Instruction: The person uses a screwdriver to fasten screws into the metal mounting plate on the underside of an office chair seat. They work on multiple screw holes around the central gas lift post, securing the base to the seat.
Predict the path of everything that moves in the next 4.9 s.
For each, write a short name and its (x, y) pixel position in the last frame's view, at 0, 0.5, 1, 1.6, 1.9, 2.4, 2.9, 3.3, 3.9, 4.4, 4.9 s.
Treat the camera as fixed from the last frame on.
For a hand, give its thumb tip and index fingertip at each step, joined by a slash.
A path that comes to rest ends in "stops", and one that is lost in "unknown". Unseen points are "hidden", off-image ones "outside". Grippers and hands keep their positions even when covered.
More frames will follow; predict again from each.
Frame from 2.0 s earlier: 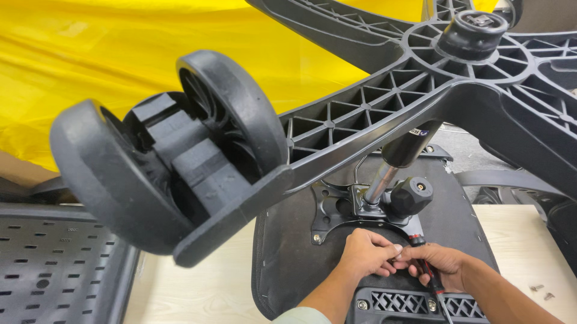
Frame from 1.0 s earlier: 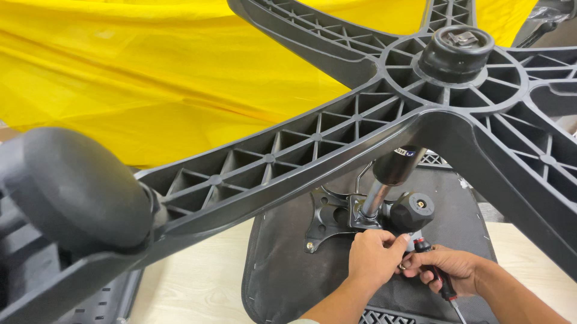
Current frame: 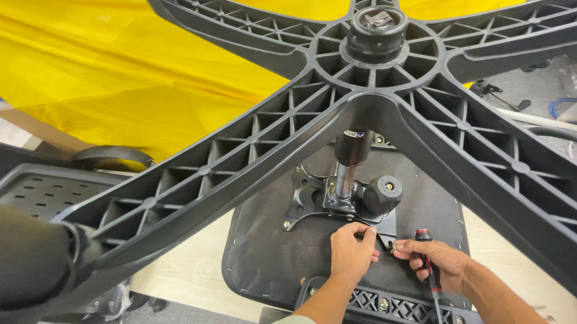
red and black screwdriver: (432, 280) (411, 284) (395, 281) (395, 249) (406, 230) (417, 234) (421, 279) (407, 287) (408, 286) (409, 283) (404, 282)
small silver screw: (393, 248) (382, 246) (372, 235) (374, 190) (382, 169) (392, 170) (401, 235) (388, 244) (383, 242) (381, 239) (378, 240)
black five-leg chair base with casters: (375, 50) (375, 50) (375, 50) (367, 45) (370, 44) (377, 48) (351, 38) stops
left hand: (374, 229)/(374, 233) (350, 224)/(344, 223) (313, 173)/(339, 176) (281, 129)/(324, 117) (280, 108)/(322, 89) (289, 115)/(333, 84) (267, 173)/(289, 171) (350, 229)/(349, 232) (376, 257)/(370, 245) (375, 257)/(368, 243) (369, 261)/(372, 234)
right hand: (400, 245)/(396, 247) (391, 243)/(389, 246) (379, 233)/(377, 238) (383, 188)/(383, 191) (395, 168)/(393, 171) (406, 170)/(405, 174) (406, 232)/(405, 235) (395, 243)/(393, 242) (392, 244)/(391, 241) (391, 242)/(389, 238) (386, 239)/(387, 241)

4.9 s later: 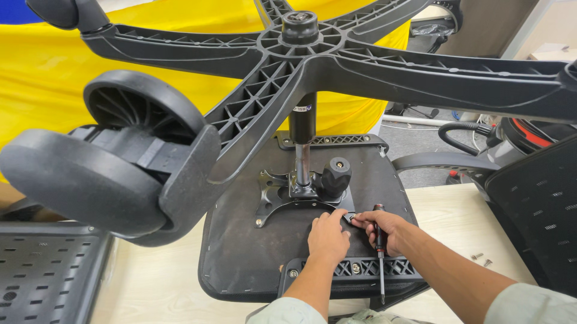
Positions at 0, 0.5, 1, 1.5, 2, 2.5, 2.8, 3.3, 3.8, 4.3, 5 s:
red and black screwdriver: (380, 249) (382, 247) (382, 247) (390, 238) (381, 206) (377, 195) (380, 198) (381, 200) (376, 187) (369, 191) (361, 188)
left hand: (347, 236)/(345, 213) (352, 233)/(350, 210) (350, 219)/(351, 211) (355, 216)/(354, 211) (352, 214)/(353, 210) (354, 214)/(351, 210) stops
right hand: (358, 216)/(359, 218) (356, 214)/(359, 219) (357, 215)/(361, 219) (373, 201)/(374, 209) (376, 172)/(379, 182) (370, 194)/(391, 160) (370, 204)/(394, 163) (374, 209)/(389, 167) (370, 193)/(395, 156) (362, 196)/(385, 159) (362, 179)/(368, 150)

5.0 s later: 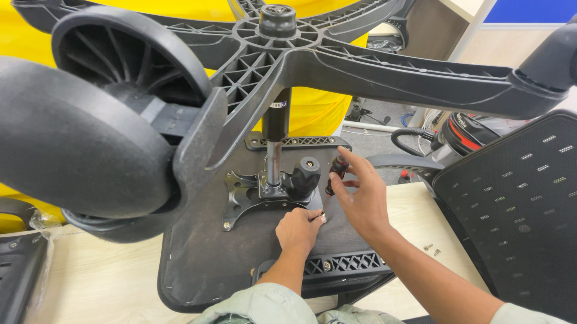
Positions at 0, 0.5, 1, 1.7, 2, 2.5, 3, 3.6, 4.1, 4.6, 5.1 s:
right hand: (333, 177)/(338, 149) (329, 181)/(336, 151) (332, 187)/(339, 150) (334, 186)/(345, 150) (333, 188)/(345, 151) (327, 195)/(342, 154) (329, 196)/(343, 153) (330, 198)/(341, 157) (331, 197)/(347, 152) (332, 195)/(351, 151) (330, 200)/(341, 157)

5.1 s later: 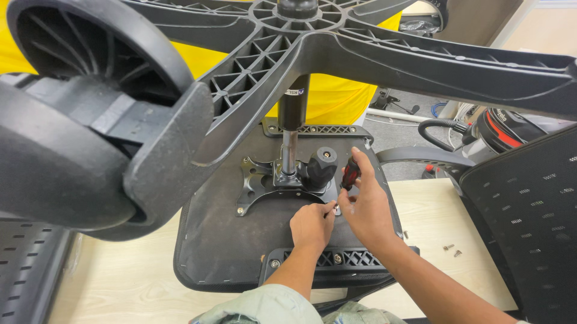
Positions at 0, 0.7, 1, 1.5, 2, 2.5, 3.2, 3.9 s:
left hand: (334, 209)/(334, 204) (338, 213)/(334, 204) (345, 198)/(343, 189) (349, 190)/(344, 173) (350, 191)/(341, 170) (349, 192)/(345, 171) (352, 193)/(341, 168) (334, 218)/(332, 199)
right hand: (344, 194)/(359, 151) (343, 191)/(366, 149) (345, 192)/(366, 149) (344, 189)/(366, 146) (348, 190)/(369, 144) (351, 183)/(365, 143) (351, 183)/(366, 142) (345, 187)/(366, 137)

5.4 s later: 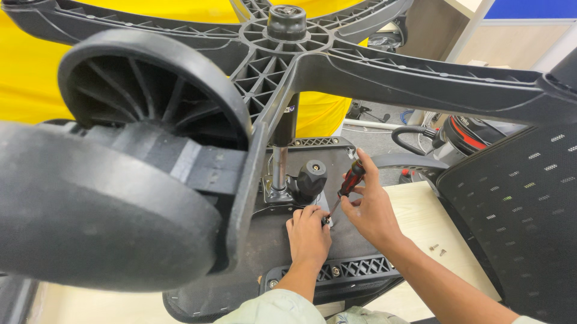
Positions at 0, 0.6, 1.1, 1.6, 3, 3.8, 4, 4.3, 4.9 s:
small silver screw: (330, 221) (330, 222) (330, 222) (332, 222) (338, 221) (341, 220) (342, 219) (339, 222) (337, 222)
left hand: (327, 229)/(327, 215) (329, 230)/(328, 214) (329, 229)/(328, 215) (330, 229)/(329, 214) (313, 159)/(272, 151) (288, 99)/(281, 94) (284, 99)/(280, 91) (291, 122)/(272, 116) (322, 224)/(322, 216)
right hand: (343, 200)/(363, 150) (343, 199)/(363, 149) (341, 200)/(364, 148) (342, 197)/(356, 150) (340, 198)/(343, 150) (342, 197)/(342, 150) (343, 197)/(343, 150) (342, 197)/(346, 149) (339, 199)/(354, 149)

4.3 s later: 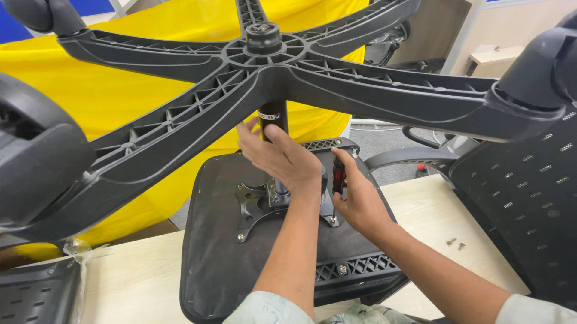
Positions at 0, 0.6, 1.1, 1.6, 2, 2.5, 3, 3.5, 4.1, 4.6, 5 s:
left hand: (272, 128)/(260, 123) (323, 223)/(323, 215) (330, 229)/(328, 220) (330, 229)/(328, 220) (330, 226)/(327, 217) (336, 218)/(331, 208) stops
right hand: (337, 196)/(337, 149) (334, 198)/(345, 148) (343, 194)/(353, 149) (339, 202)/(343, 155) (336, 205)/(338, 159) (334, 203)/(338, 157) (332, 201)/(335, 154) (332, 204)/(330, 159) (333, 202)/(336, 159) stops

